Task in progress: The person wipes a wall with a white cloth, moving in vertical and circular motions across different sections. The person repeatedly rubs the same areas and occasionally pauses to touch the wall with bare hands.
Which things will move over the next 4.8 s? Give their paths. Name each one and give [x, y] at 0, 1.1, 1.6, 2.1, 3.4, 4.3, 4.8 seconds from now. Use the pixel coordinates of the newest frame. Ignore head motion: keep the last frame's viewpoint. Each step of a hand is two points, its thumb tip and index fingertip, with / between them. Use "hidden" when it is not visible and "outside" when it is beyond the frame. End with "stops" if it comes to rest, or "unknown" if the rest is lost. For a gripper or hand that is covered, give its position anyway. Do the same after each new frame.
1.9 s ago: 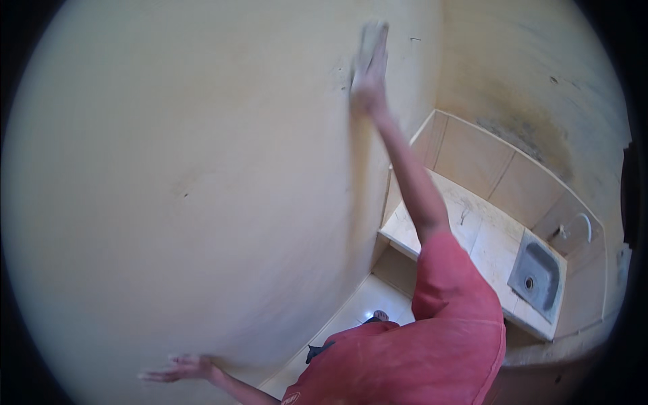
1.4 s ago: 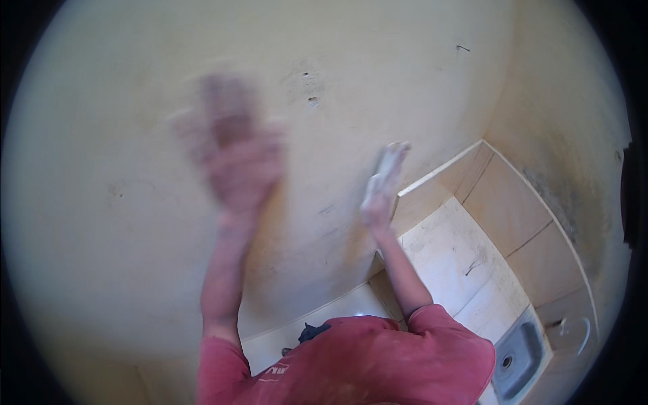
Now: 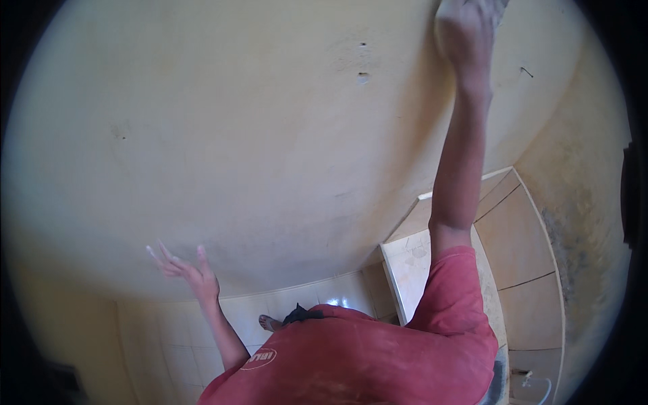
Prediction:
white folded cloth pad: [451, 15] hidden [422, 94] [465, 27] [516, 121] [524, 111] [529, 129]
left hand: [197, 248]/[158, 243] [220, 236]/[203, 240] unknown

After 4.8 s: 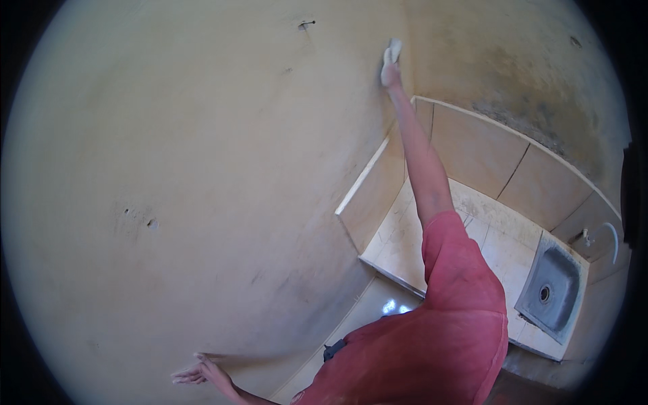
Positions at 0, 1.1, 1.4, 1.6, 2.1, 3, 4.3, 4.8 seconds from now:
white folded cloth pad: [391, 57] [253, 303] [200, 234] [177, 245] [175, 172] [205, 276] [251, 3] [241, 7]
left hand: [194, 353]/[173, 377] [183, 387]/[172, 399] [182, 395]/[171, 403] [178, 400]/[166, 404] [172, 404]/[158, 404] [161, 398]/[146, 397] stops
right hand: [383, 49]/[392, 49] [247, 312]/[241, 291] [199, 242]/[180, 213] [178, 252]/[157, 224] [180, 190]/[158, 163] [188, 259]/[178, 238] [237, 48]/[223, 5] [223, 19]/outside

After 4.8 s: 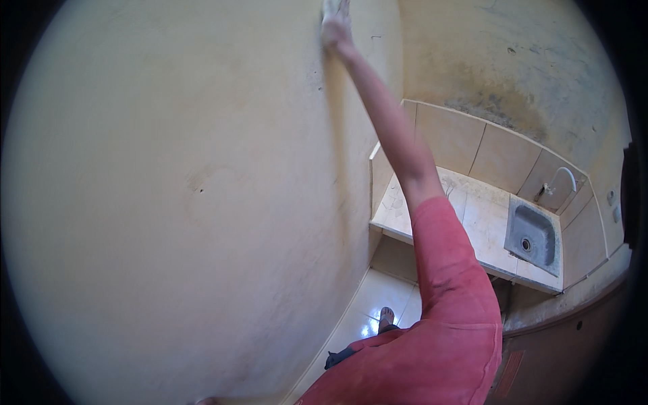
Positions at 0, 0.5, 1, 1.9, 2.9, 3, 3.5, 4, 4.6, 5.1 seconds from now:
white folded cloth pad: [333, 10] [314, 93] [339, 89] [349, 95] [368, 38] [363, 83] [334, 17] [322, 62] [246, 250] [278, 264]
left hand: outside outside [219, 353]/[195, 361] [198, 358]/[174, 372] [200, 349]/[166, 364] [200, 356]/[167, 367] [202, 356]/[171, 368] [188, 399]/outside outside [168, 400]/outside
right hand: [318, 13]/outside [305, 109]/[313, 76] [332, 100]/[336, 72] [341, 105]/[340, 82] [363, 44]/[366, 27] [358, 89]/[360, 70] [324, 27]/[329, 1] [313, 69]/[327, 44] [244, 269]/[226, 251] [282, 277]/[268, 261]

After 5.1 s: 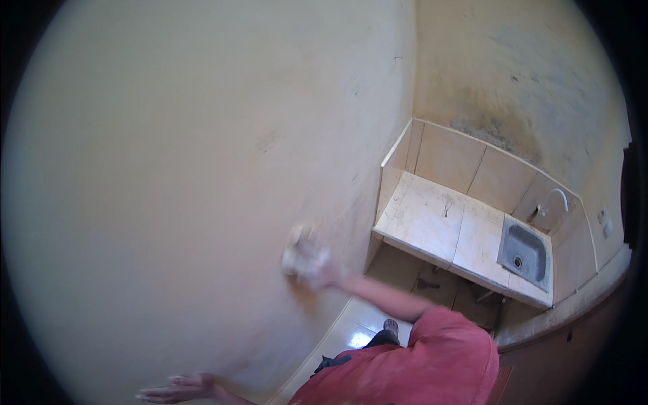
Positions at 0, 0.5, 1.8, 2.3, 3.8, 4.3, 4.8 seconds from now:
white folded cloth pad: [301, 253] [386, 273] [400, 256] [405, 253] [420, 133] [246, 124] [303, 55]
left hand: [172, 379]/[143, 390] [240, 92]/[209, 57] [403, 111]/[396, 101] [372, 79]/[372, 59] [385, 224]/[374, 217] outside outside
right hand: [302, 267]/[293, 248] [382, 282]/[380, 267] [402, 259]/[397, 247] [406, 254]/[403, 242] [422, 144]/[419, 134] [250, 166]/[225, 137] [279, 84]/[280, 35]

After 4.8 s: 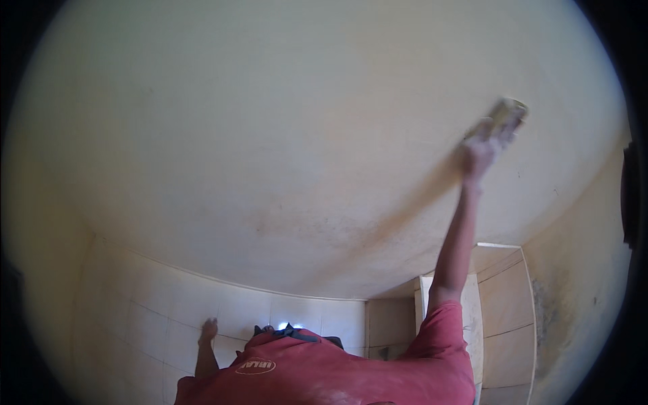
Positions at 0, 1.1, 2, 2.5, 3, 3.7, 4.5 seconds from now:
white folded cloth pad: [501, 119] [314, 192] [290, 200] [277, 221] [226, 172] [210, 106] [270, 189]
left hand: [217, 319]/[211, 317] [233, 340]/[233, 343] [224, 332]/[224, 333] [263, 249]/[252, 221] [241, 194]/[232, 156] [233, 116]/[205, 88] [293, 192]/[276, 169]
right hand: [480, 120]/[500, 100] [318, 208]/[300, 190] [305, 212]/[284, 193] [295, 236]/[271, 224] [412, 235]/[426, 215] [468, 201]/[486, 189] [469, 205]/[490, 194]

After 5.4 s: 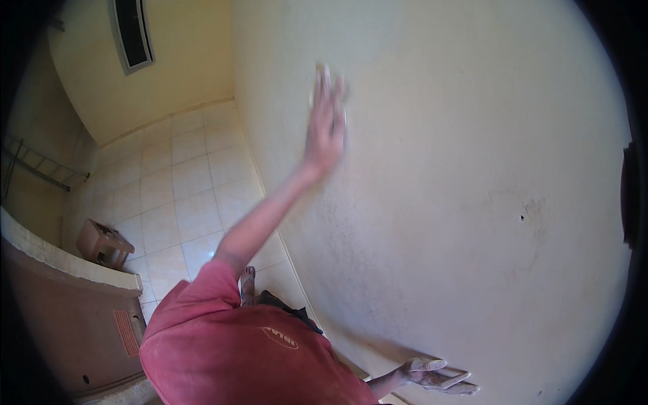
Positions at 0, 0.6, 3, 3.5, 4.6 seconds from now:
white folded cloth pad: [326, 99] [337, 149] [280, 88] [386, 188] [345, 107]
left hand: [342, 109]/[341, 76] [349, 160]/[346, 130] [278, 94]/[277, 88] [384, 209]/[401, 187] [348, 131]/[346, 101]

